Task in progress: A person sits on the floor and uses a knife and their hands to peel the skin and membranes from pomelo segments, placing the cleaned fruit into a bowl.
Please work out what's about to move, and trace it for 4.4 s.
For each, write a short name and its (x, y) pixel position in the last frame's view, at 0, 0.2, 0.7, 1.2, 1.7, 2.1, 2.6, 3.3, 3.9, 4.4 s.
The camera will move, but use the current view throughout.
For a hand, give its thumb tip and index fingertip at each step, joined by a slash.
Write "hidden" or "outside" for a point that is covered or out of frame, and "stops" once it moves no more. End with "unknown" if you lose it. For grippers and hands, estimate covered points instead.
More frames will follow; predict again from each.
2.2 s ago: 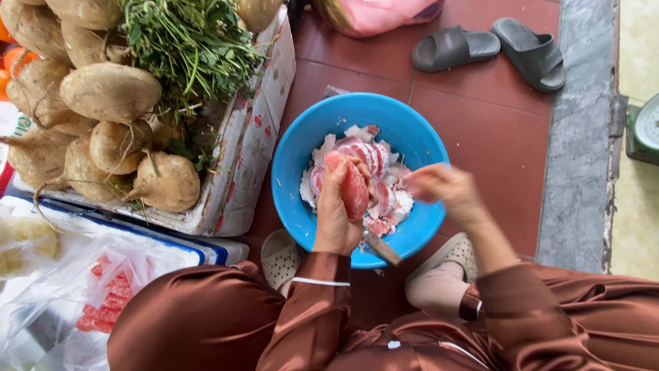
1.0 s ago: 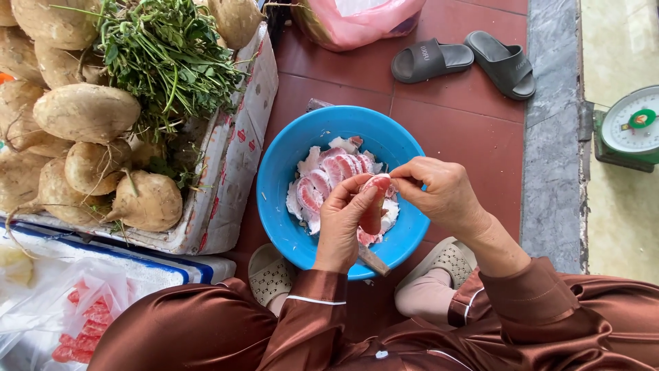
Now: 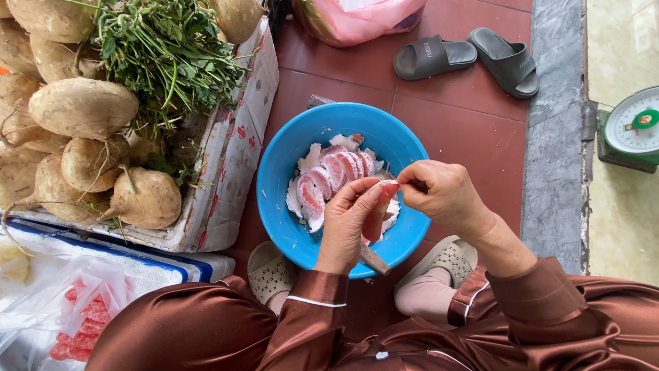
peeled pink pomelo segment: (378, 207) (377, 212) (380, 205) (354, 195) (358, 200) (356, 200) (356, 200) (359, 194) (363, 195) (369, 189)
left hand: (378, 189)/(378, 179) (371, 187)/(380, 180) (382, 193)/(387, 182) (346, 174)/(351, 160) (358, 183)/(350, 162) (356, 183)/(346, 164) (344, 178)/(340, 164) (338, 179)/(342, 170) (342, 179)/(350, 178) (353, 182)/(360, 177)
right hand: (409, 180)/(404, 186) (410, 196)/(404, 195) (398, 195)/(395, 191) (376, 213)/(373, 216) (368, 218)/(367, 217) (373, 220)/(370, 216) (377, 223)/(371, 217) (382, 217)/(375, 212) (371, 219)/(377, 218) (392, 198)/(392, 186)

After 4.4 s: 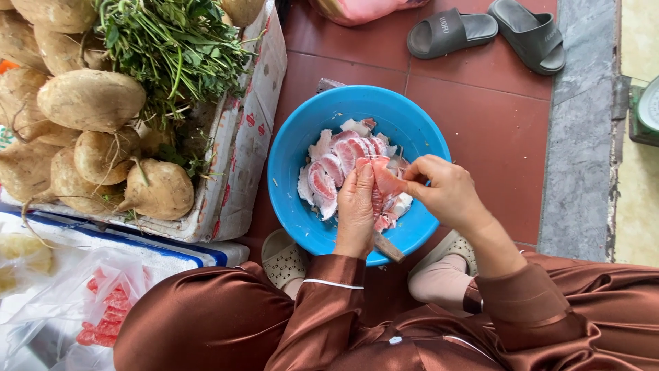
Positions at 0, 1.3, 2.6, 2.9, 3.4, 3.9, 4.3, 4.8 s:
peeled pink pomelo segment: (383, 178) (356, 187) (341, 178) (340, 177) (359, 176) (374, 178) (381, 184) (380, 187)
left hand: (366, 171)/(374, 166) (333, 161)/(352, 147) (304, 159)/(324, 151) (313, 159)/(330, 145) (348, 169)/(341, 146) (370, 172)/(357, 155) (375, 174)/(367, 159) (377, 178)/(367, 164)
right hand: (407, 187)/(407, 175) (379, 203)/(381, 191) (389, 205)/(393, 198) (393, 188)/(391, 183) (367, 184)/(368, 170) (381, 174)/(380, 169) (394, 172)/(390, 167) (394, 165)/(392, 172)

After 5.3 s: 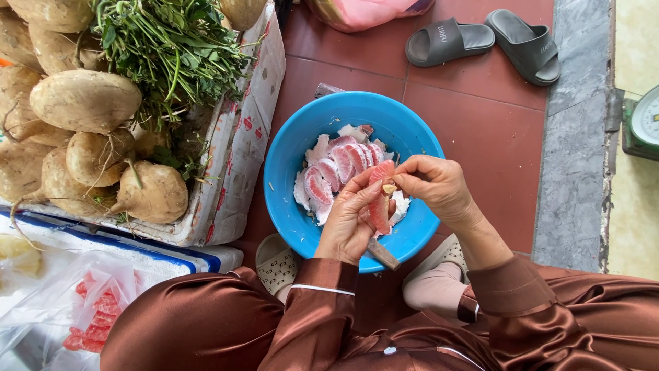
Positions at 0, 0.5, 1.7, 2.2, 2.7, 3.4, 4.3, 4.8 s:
peeled pink pomelo segment: (380, 197) (380, 195) (376, 192) (375, 189) (377, 188) (378, 190) (353, 186) (346, 173)
left hand: (376, 185)/(373, 171) (377, 185)/(371, 169) (372, 182)/(365, 166) (372, 180)/(363, 164) (375, 180)/(367, 161) (377, 182)/(370, 164) (350, 184)/(349, 168) (340, 167)/(334, 153)
right hand: (397, 179)/(397, 182) (398, 181)/(395, 177) (406, 182)/(405, 183) (392, 194)/(394, 190) (397, 194)/(395, 190) (387, 205)/(388, 200) unknown

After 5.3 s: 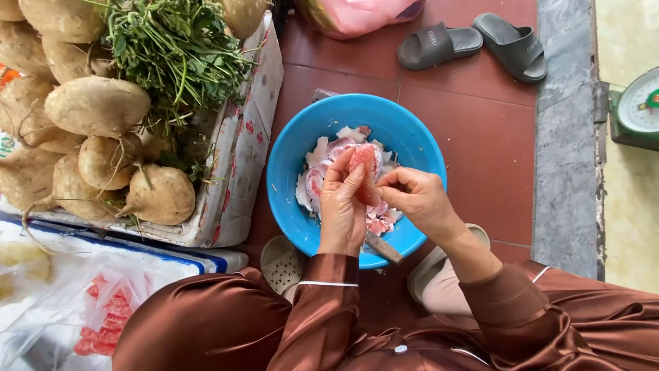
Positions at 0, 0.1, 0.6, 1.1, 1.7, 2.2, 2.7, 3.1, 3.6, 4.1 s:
peeled pink pomelo segment: (364, 173) (365, 172) (365, 173) (357, 176) (352, 180) (348, 182) (346, 183) (350, 179) (362, 182) (370, 183)
dark-bladed knife with wooden handle: (376, 242) (376, 242) (376, 242) (376, 242) (376, 242) (363, 239) (423, 213) (406, 233) (415, 229) (408, 227)
left hand: (359, 168)/(350, 150) (361, 166)/(351, 149) (358, 166)/(349, 147) (337, 164)/(346, 145) (326, 162)/(346, 150) (322, 161)/(339, 143) (318, 163)/(337, 148) (325, 158)/(346, 160) (338, 160)/(355, 154) (347, 161)/(366, 155)
right hand: (378, 192)/(379, 189) (377, 190)/(379, 188) (391, 182)/(392, 181) (401, 178)/(399, 186) (390, 172)/(380, 167) (366, 238)/(363, 217) (442, 204)/(408, 205) (408, 254)/(400, 207) (416, 250)/(409, 200) (406, 247)/(399, 195)

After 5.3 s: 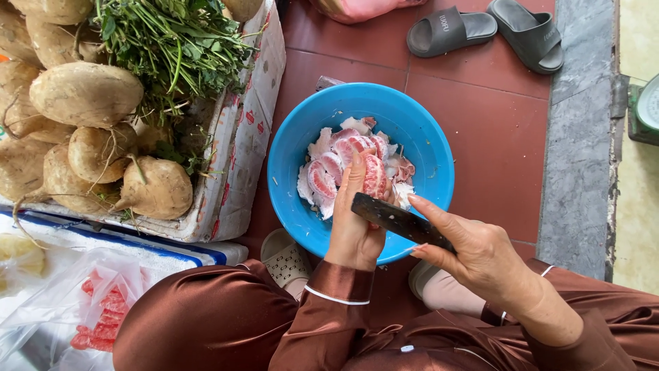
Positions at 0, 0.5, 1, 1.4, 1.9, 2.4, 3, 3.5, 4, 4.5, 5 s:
peeled pink pomelo segment: (374, 179) (385, 174) (388, 192) (379, 185) (390, 181) (395, 202) (382, 195) (384, 201) (399, 201) (398, 215) (399, 214)
dark-bladed knife with wooden handle: (417, 228) (398, 211) (438, 187) (418, 229) (402, 213) (438, 205) (405, 227) (397, 225) (411, 236) (426, 219) (428, 232)
left hand: (354, 158)/(370, 158) (367, 162)/(380, 154) (374, 162)/(391, 146) (363, 161)/(378, 144) (385, 169)/(398, 149) (386, 174)/(402, 157) (368, 176)/(378, 153) (367, 192)/(364, 168) (365, 193)/(364, 169) (385, 189)/(398, 169) (386, 189)/(406, 165)
right hand: (418, 256)/(416, 201) (395, 237)/(392, 190) (457, 198)/(430, 169) (414, 253)/(413, 192) (394, 239)/(401, 190) (453, 212)/(430, 187) (411, 252)/(406, 192) (408, 250)/(405, 191) (418, 264)/(429, 197) (448, 238)/(423, 200) (444, 254)/(426, 192)

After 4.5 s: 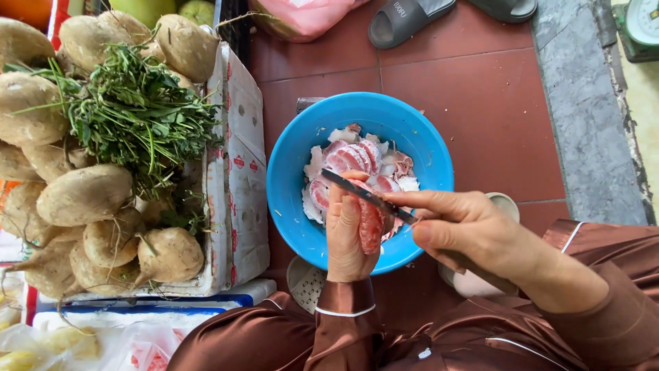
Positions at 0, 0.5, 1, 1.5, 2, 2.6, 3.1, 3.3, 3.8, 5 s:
peeled pink pomelo segment: (371, 220) (372, 218) (369, 222) (372, 226) (378, 227) (351, 217) (275, 226) (83, 358) outside outside
dark-bladed knife with wooden handle: (402, 214) (406, 226) (397, 234) (395, 224) (421, 219) (405, 227) (407, 230) (362, 206) (361, 207) (365, 215)
left hand: (348, 199)/(361, 174) (348, 200)/(369, 167) (354, 201)/(366, 189) (362, 205)/(374, 198) (366, 210)/(383, 202) (334, 194)/(353, 209) (232, 212)/(249, 202) outside/(45, 336) outside outside
right hand: (420, 231)/(390, 199) (421, 247)/(393, 189) (404, 260)/(378, 202) (416, 251)/(389, 211) (436, 222)/(401, 201) (424, 244)/(384, 191) (381, 211)/(375, 195) (362, 212)/(359, 193) (363, 213)/(364, 207) (364, 221)/(369, 214)

